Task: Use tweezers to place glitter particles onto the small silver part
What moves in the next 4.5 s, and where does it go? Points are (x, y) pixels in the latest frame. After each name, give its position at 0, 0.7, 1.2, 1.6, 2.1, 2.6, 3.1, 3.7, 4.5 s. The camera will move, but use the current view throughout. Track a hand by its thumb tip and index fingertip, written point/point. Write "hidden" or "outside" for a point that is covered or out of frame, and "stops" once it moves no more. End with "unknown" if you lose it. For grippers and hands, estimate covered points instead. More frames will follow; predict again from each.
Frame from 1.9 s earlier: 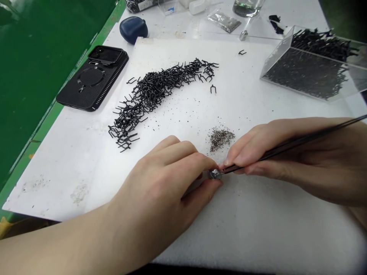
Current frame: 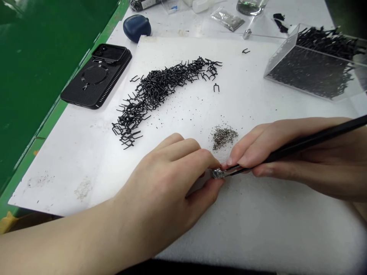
black tweezers: (297, 145) (297, 145) (297, 142) (295, 141) (293, 139) (292, 138) (291, 142) (328, 103) (324, 111)
left hand: (214, 175)/(217, 174) (215, 176)/(217, 176) (214, 174)/(217, 174) (213, 175)/(215, 174) (214, 176)/(215, 174) (215, 177)/(215, 174) (215, 176)/(214, 174) (218, 182)/(217, 171) (215, 176)/(220, 174)
right hand: (252, 176)/(244, 166) (258, 187)/(236, 152) (256, 173)/(246, 167) (252, 170)/(245, 165) (249, 167)/(245, 163) (247, 165)/(246, 164) (246, 166)/(243, 164) (255, 133)/(256, 129) (252, 138)/(253, 129)

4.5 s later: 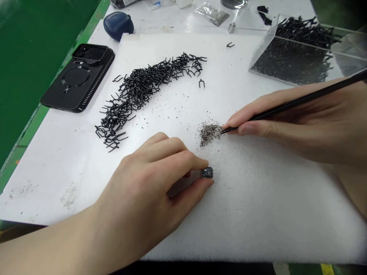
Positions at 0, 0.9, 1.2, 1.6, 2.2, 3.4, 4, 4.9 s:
black tweezers: (298, 102) (282, 133) (277, 133) (276, 134) (276, 134) (300, 98) (294, 100) (278, 130)
left hand: (201, 174)/(207, 172) (204, 177)/(203, 176) stops
right hand: (235, 134)/(235, 124) (233, 168)/(225, 164) (234, 166)/(226, 162) (234, 168)/(229, 167) (235, 166)/(228, 165) (234, 134)/(234, 130) (235, 136)/(232, 132) (234, 164)/(225, 161)

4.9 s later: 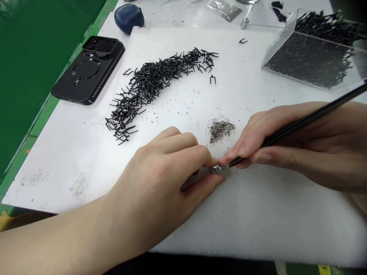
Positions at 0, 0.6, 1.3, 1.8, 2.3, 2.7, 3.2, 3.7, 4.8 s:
black tweezers: (298, 125) (362, 84) (294, 146) stops
small silver part: (217, 169) (217, 168) (215, 170) (215, 171) (218, 169) (221, 161) (224, 146) (219, 137) (221, 147)
small black U-shaped clip: (213, 79) (213, 79) (213, 79) (208, 76) (216, 81) (227, 90) hidden hidden (248, 152)
left hand: (214, 170)/(211, 171) (213, 172)/(211, 173) (214, 175)/(214, 169) (213, 176)/(216, 170) (223, 187)/(224, 172) (239, 177)/(236, 151) (236, 166)/(230, 138) (235, 153)/(241, 129) (230, 163)/(235, 140)
right hand: (246, 160)/(240, 155) (267, 110)/(281, 85) (296, 91)/(274, 91) (214, 83)/(209, 82) (270, 63)/(272, 64) unknown

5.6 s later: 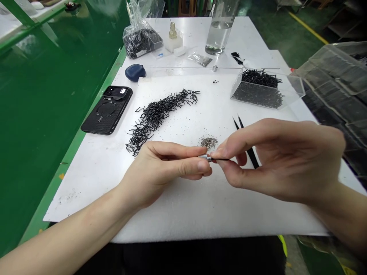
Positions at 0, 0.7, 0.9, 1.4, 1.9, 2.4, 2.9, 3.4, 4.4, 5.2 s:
black tweezers: (249, 151) (249, 151) (249, 151) (249, 151) (249, 151) (249, 151) (249, 151) (249, 151) (259, 143) (280, 96)
small silver part: (205, 158) (205, 155) (205, 153) (207, 164) (208, 173) (208, 173) (208, 173) (208, 173) (208, 171) (207, 170)
small black U-shaped clip: (218, 159) (218, 155) (218, 154) (233, 131) (231, 136) (226, 139) (227, 144) (299, 55) hidden hidden
left hand: (213, 165)/(209, 153) (212, 163)/(208, 149) (211, 160)/(207, 148) (215, 181)/(222, 178) (212, 182)/(217, 172) (209, 183)/(234, 147) (193, 167)/(229, 154) unknown
right hand: (222, 157)/(225, 161) (222, 161)/(229, 160) (221, 160)/(229, 159) (234, 133)/(251, 116) (232, 140)/(243, 121) (227, 144)/(245, 136) (229, 149)/(244, 146) (295, 69)/(305, 58) (245, 129)/(240, 121) (238, 116)/(226, 116)

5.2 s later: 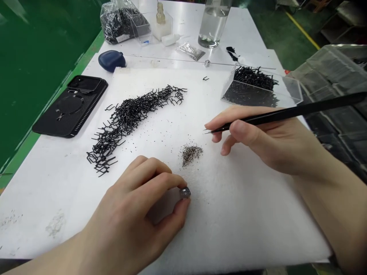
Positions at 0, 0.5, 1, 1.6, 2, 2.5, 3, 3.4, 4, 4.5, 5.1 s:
black tweezers: (284, 114) (253, 124) (246, 130) (248, 129) (249, 127) (249, 129) (249, 128) (247, 130) (247, 126) (247, 129) (239, 136)
right hand: (225, 128)/(210, 127) (208, 150)/(211, 142) (208, 150)/(207, 146) (208, 150)/(210, 147) (208, 152)/(206, 147) (207, 153)/(206, 148) (208, 153)/(206, 148) (209, 153)/(207, 149) (207, 152)/(206, 148) (206, 153)/(205, 149) (208, 156)/(209, 157)

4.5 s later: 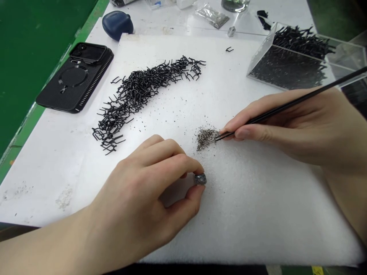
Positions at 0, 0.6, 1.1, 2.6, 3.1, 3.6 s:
black tweezers: (292, 103) (283, 112) (265, 135) (264, 130) stops
left hand: (193, 179)/(203, 177) (194, 173)/(204, 169) stops
right hand: (228, 135)/(227, 129) (233, 138)/(236, 137) (227, 163)/(222, 163) (228, 159)/(222, 158) (230, 156)/(226, 157) (231, 156)/(225, 157)

